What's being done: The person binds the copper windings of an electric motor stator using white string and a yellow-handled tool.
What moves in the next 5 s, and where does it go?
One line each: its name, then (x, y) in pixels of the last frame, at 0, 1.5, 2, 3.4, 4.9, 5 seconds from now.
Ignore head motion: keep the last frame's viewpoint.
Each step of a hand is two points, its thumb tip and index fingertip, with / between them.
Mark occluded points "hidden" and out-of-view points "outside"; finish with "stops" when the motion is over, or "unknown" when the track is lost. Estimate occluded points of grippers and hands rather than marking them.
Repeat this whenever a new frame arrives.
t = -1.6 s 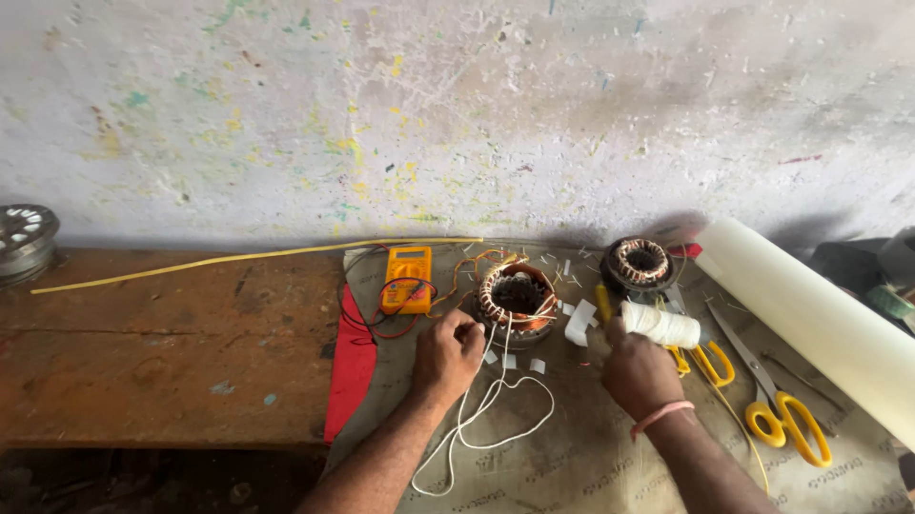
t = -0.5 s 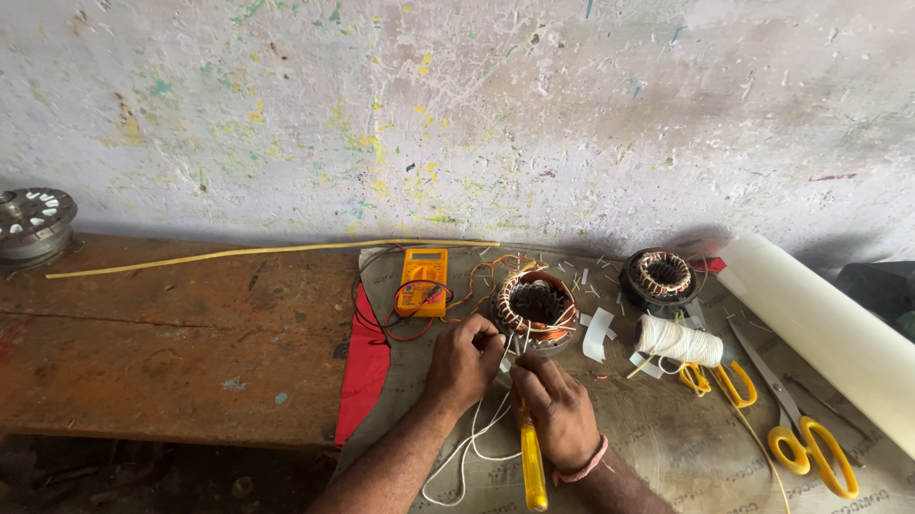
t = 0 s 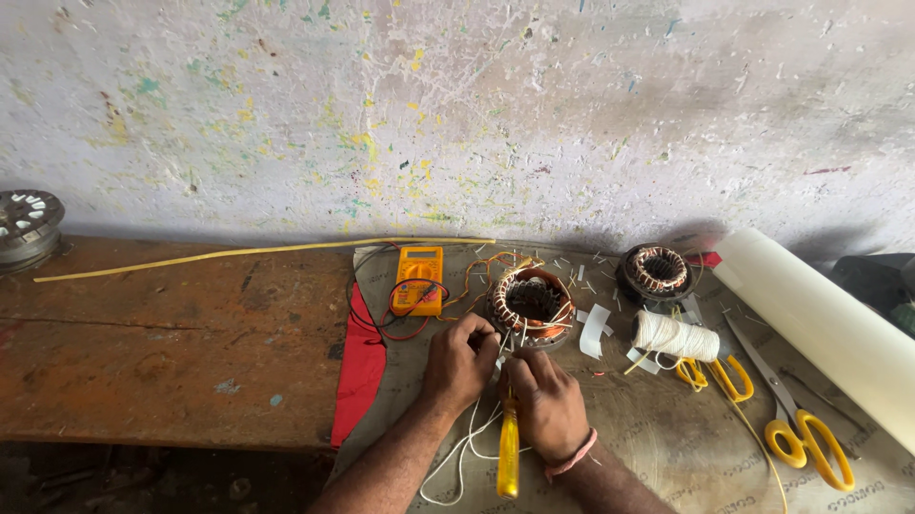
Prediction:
yellow-handled screwdriver: (509, 421) (639, 377) stops
length of white string: (469, 445) (529, 446) (531, 448) (557, 436) (555, 397) (516, 343)
left hand: (494, 335)/(489, 334) (528, 367)/(508, 357) (520, 361)/(508, 362) (517, 326)/(528, 307) (521, 331)/(515, 320) (522, 329)/(516, 317)
right hand: (509, 387)/(509, 369) (524, 303)/(520, 297) (528, 311)/(521, 308) (585, 298)/(557, 307) (466, 389)/(476, 380) (474, 403)/(491, 393)

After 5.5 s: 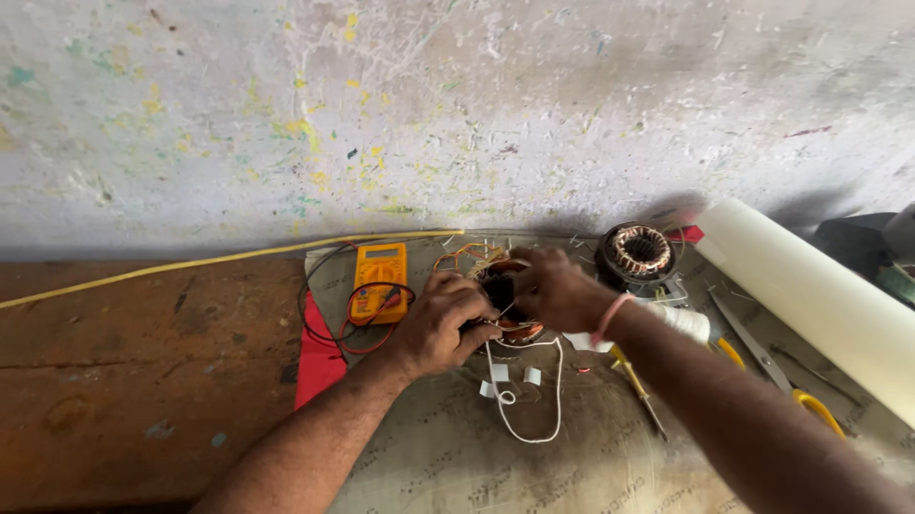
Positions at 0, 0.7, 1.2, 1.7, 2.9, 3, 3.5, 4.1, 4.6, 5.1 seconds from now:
length of white string: (536, 440) (477, 378) (550, 270) (522, 309) (610, 269) (615, 269) (617, 267) stops
left hand: (499, 336)/(490, 320) (497, 339)/(489, 321) (496, 339)/(489, 320) (494, 342)/(490, 318) (501, 346)/(495, 327) (507, 363)/(497, 323) (509, 365)/(503, 320) (510, 366)/(503, 320) (486, 295)/(486, 263) (485, 323)/(489, 300)
right hand: (522, 300)/(521, 299) (514, 312)/(511, 305) (617, 206)/(603, 215) (549, 303)/(542, 288) (516, 240)/(514, 267) (518, 241)/(515, 268) (523, 243)/(522, 266) stops

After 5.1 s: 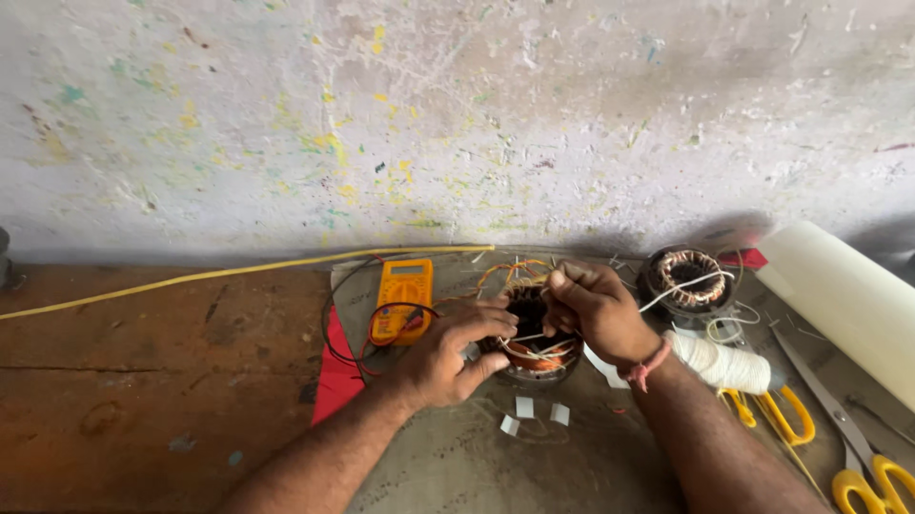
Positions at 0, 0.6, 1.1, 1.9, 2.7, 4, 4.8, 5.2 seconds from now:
length of white string: (658, 298) (612, 366) (599, 384) (600, 381) (609, 383) stops
stator with partly bound copper windings: (533, 333) (520, 332) (526, 341) (536, 352) (550, 363) (571, 370) stops
left hand: (503, 353)/(508, 328) (507, 349)/(501, 336) (500, 352)/(498, 338) (508, 353)/(513, 337) (519, 354)/(517, 352) (524, 368)/(526, 351) (530, 359)/(518, 360) (536, 362)/(523, 363)
right hand: (552, 271)/(552, 298) (469, 407)/(476, 408) (449, 436)/(462, 432) (441, 436)/(454, 431) (444, 440)/(442, 417) (449, 440)/(451, 419) (452, 438)/(459, 427) (452, 439)/(446, 415)

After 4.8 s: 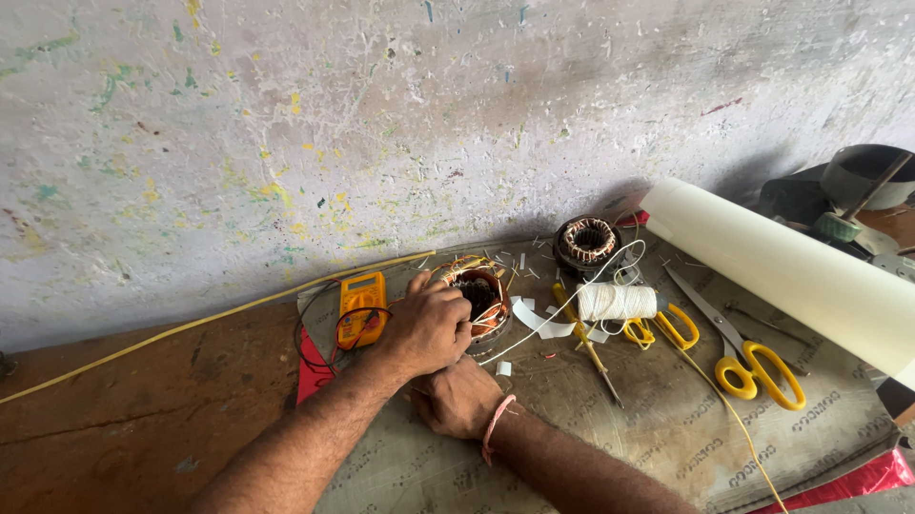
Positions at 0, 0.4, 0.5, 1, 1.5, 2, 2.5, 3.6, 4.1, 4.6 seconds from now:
length of white string: (538, 330) (538, 330) (537, 330) (536, 330) (535, 333) (535, 333) (535, 340) (480, 420) (432, 500) (442, 478)
stator with partly bound copper windings: (473, 301) (475, 301) (474, 300) (472, 296) (474, 297) (470, 300) (471, 309) (450, 326) stops
left hand: (466, 323)/(458, 326) (473, 325)/(463, 328) (481, 337)/(464, 327) (497, 333)/(476, 314) (496, 320)/(481, 319) (504, 319)/(489, 313) (498, 320)/(486, 311) (446, 416)/(451, 407) outside outside
right hand: (417, 401)/(422, 392) (417, 402)/(409, 384) (417, 399)/(409, 381) (423, 403)/(410, 377) (421, 403)/(408, 376) (429, 408)/(416, 377) (426, 415)/(414, 380) (502, 446)/(483, 416) unknown

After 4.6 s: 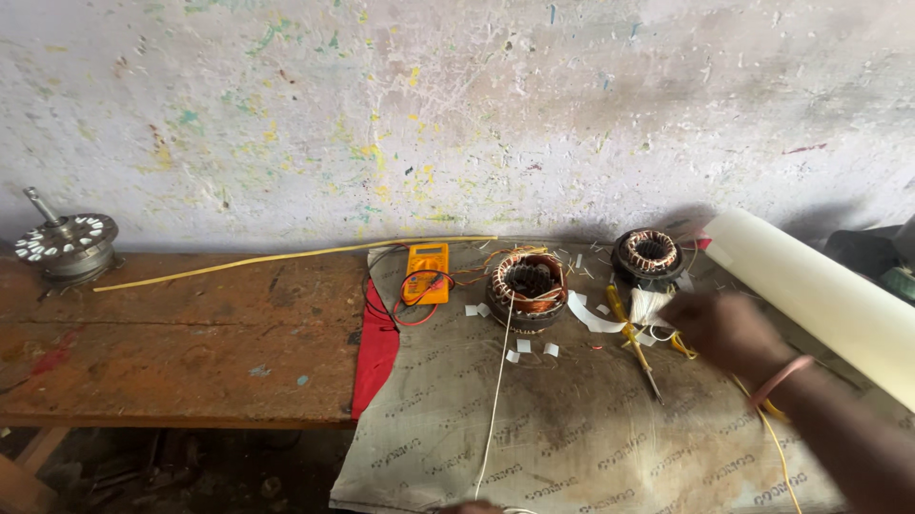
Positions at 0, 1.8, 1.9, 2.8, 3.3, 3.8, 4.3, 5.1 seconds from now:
length of white string: (492, 421) (353, 378) (351, 391) (353, 394) (345, 394) (343, 392) (347, 385) (346, 383)
right hand: (673, 322)/(667, 317) (530, 412)/(529, 401) (529, 419)/(529, 400) (537, 375)/(533, 379) (538, 372)/(541, 388) (536, 364)/(540, 373) (523, 361)/(537, 353) (528, 366)/(536, 372)

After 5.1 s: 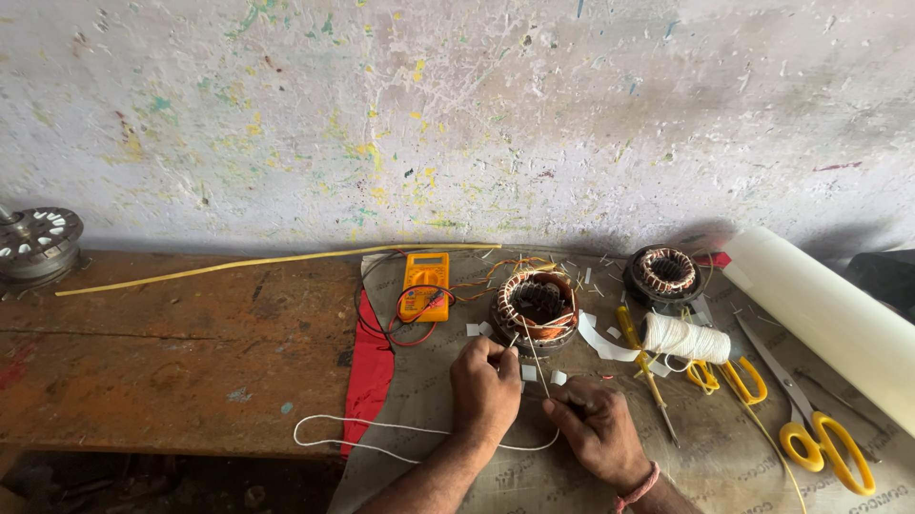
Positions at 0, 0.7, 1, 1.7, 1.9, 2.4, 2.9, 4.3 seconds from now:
yellow-handled screwdriver: (643, 367) (643, 367) (643, 367) (643, 367) (643, 367) (647, 363) (686, 365) (533, 423)
left hand: (512, 349)/(502, 362) (523, 341)/(516, 346) (524, 345)/(515, 347) (519, 339)/(512, 342) (521, 342)/(513, 342) (518, 345)/(509, 342) (512, 341)/(505, 337) (501, 334)/(502, 331)
right hand: (550, 406)/(559, 412) (550, 409)/(557, 413) (550, 410)/(557, 412) (549, 412)/(557, 414) (578, 391)/(579, 390) (664, 386)/(667, 365) (617, 391)/(619, 369) (521, 392)/(518, 374)

